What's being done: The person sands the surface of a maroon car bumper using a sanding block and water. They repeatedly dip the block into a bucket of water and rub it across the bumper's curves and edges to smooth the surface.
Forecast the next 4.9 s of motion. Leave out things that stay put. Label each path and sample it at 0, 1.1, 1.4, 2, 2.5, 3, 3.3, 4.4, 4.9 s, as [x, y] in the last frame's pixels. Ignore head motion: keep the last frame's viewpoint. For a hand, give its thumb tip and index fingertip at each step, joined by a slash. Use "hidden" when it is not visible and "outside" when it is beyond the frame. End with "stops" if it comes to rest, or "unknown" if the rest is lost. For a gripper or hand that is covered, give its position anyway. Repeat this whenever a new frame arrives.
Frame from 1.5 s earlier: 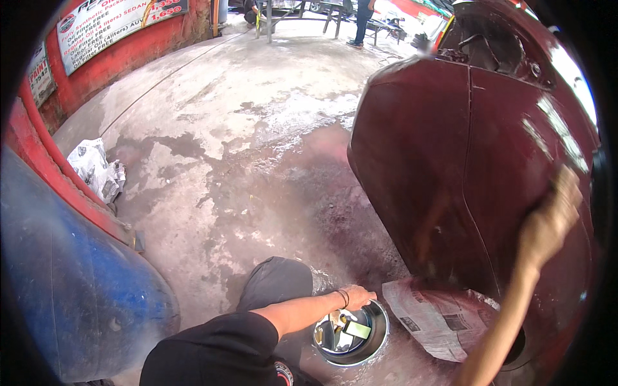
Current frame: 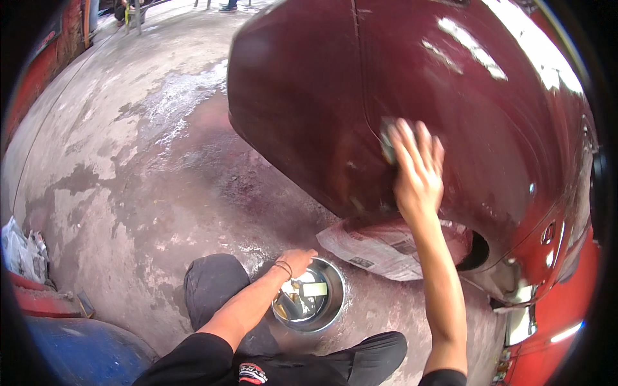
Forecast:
dark sandpaper-wrapped sanding block: [396, 141] [477, 105] [543, 229] [526, 237] [326, 305] [333, 296] [340, 291] [558, 188] [555, 189]
left hand: [311, 264]/[316, 256] [310, 262]/[316, 254] [312, 263]/[317, 255] [316, 275]/[319, 266] [325, 274]/[328, 265] [329, 282]/[333, 273] [354, 273]/[354, 260] [551, 196]/[557, 201] [546, 193]/[555, 206]
right hand: [409, 162]/[399, 135] [476, 139]/[491, 110] [529, 220]/[542, 206] [513, 231]/[527, 221] [329, 308]/[328, 304] [342, 298]/[336, 294] [344, 286]/[337, 280] [363, 271]/[361, 263] [338, 275]/[338, 265]

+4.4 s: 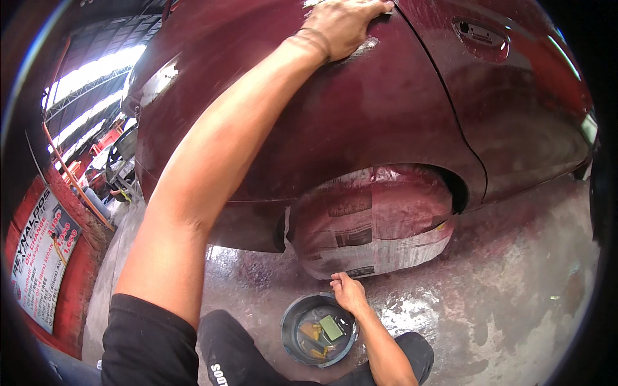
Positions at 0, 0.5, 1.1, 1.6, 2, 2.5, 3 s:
dark sandpaper-wrapped sanding block: [355, 8] [355, 14] [368, 64] [392, 107] [419, 111] [419, 114] [440, 132]
left hand: [367, 25]/[390, 11] [360, 35]/[396, 18] [359, 86]/[397, 83] [386, 111]/[420, 112] [416, 122]/[444, 120] [409, 138]/[440, 137] [427, 148]/[452, 143]
right hand: [336, 283]/[335, 277] [331, 297]/[331, 288] [331, 307]/[334, 296] [342, 309]/[345, 302] [335, 308]/[338, 301] [336, 302]/[338, 296] [335, 304]/[335, 296]

